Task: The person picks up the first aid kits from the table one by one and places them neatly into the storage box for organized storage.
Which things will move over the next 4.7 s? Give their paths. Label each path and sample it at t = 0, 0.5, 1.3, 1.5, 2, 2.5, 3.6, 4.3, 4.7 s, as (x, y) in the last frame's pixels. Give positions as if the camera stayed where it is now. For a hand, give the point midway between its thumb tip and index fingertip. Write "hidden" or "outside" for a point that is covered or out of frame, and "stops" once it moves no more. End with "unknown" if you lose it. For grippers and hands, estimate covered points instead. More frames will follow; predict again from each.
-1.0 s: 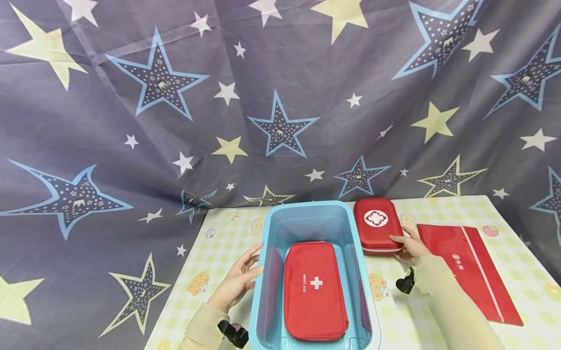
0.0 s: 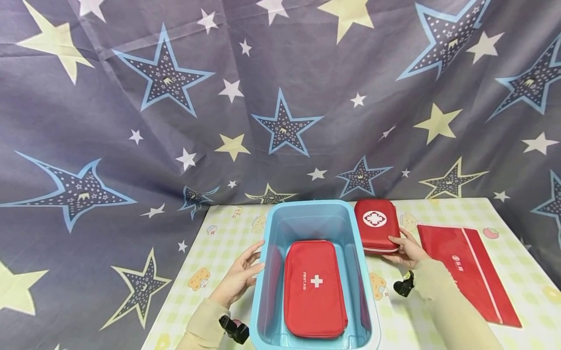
red hard-shell first aid case with round white emblem: (377, 226) (378, 228) (380, 230) (381, 229) (382, 224) (383, 223) (385, 223) (387, 220) (387, 218)
right hand: (384, 230) (387, 233) (391, 235) (393, 233) (395, 229) (397, 228) (402, 230) (403, 227) (405, 226)

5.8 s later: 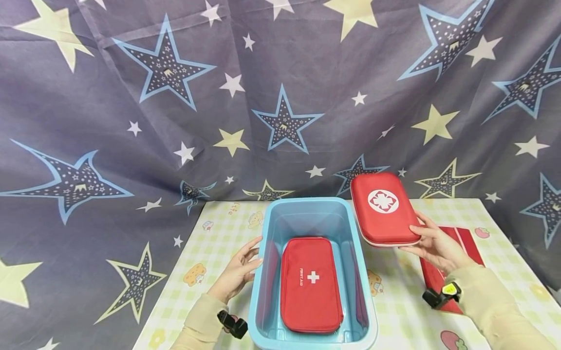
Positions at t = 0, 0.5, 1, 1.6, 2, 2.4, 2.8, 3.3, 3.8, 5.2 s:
red hard-shell first aid case with round white emblem: (385, 208) (383, 202) (379, 198) (369, 195) (359, 194) (344, 197) (334, 197) (322, 203) (311, 219) (301, 235)
right hand: (402, 216) (402, 212) (398, 208) (388, 204) (377, 203) (362, 206) (352, 207) (341, 211) (329, 224) (319, 236)

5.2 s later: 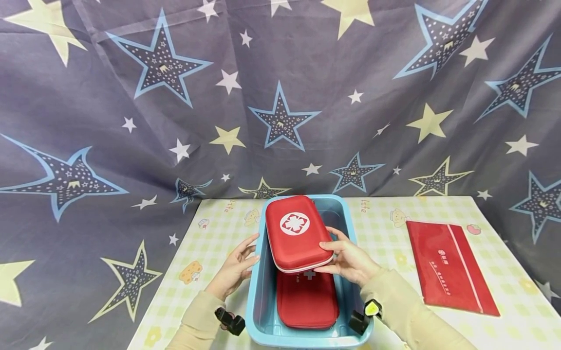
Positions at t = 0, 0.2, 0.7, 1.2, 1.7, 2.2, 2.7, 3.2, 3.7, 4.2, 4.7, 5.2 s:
red hard-shell first aid case with round white emblem: (298, 232) (299, 234) (298, 241) (295, 245) (294, 250) (293, 254) (293, 255) (293, 255) (292, 257) (299, 262) (304, 262) (304, 262)
right hand: (315, 233) (315, 235) (312, 239) (302, 242) (298, 248) (299, 253) (299, 256) (300, 257) (300, 258) (307, 253) (306, 247) (315, 244)

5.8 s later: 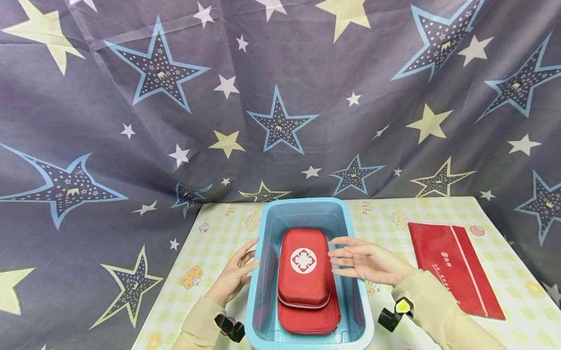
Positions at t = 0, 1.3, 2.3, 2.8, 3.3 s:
right hand: (331, 245) (358, 246) (372, 264) (382, 267) (400, 257)

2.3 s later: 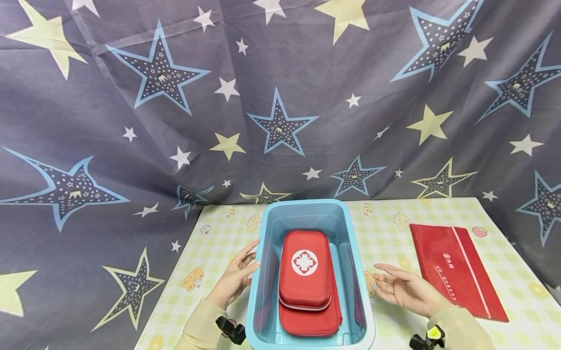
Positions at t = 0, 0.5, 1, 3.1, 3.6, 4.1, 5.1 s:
right hand: (373, 266) (383, 269) (401, 259) unknown

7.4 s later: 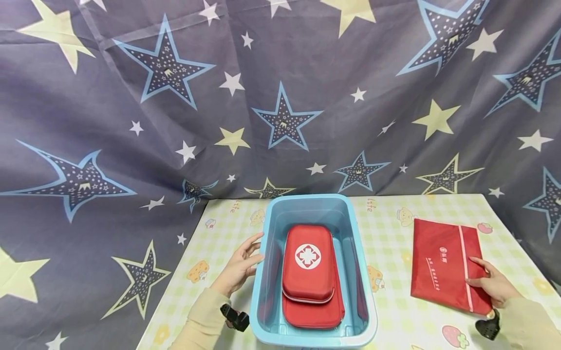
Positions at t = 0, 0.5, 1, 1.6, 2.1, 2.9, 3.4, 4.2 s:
flat red pouch with white zipper: hidden hidden (447, 246) (432, 217) (405, 200) (339, 210) (316, 230) (307, 245)

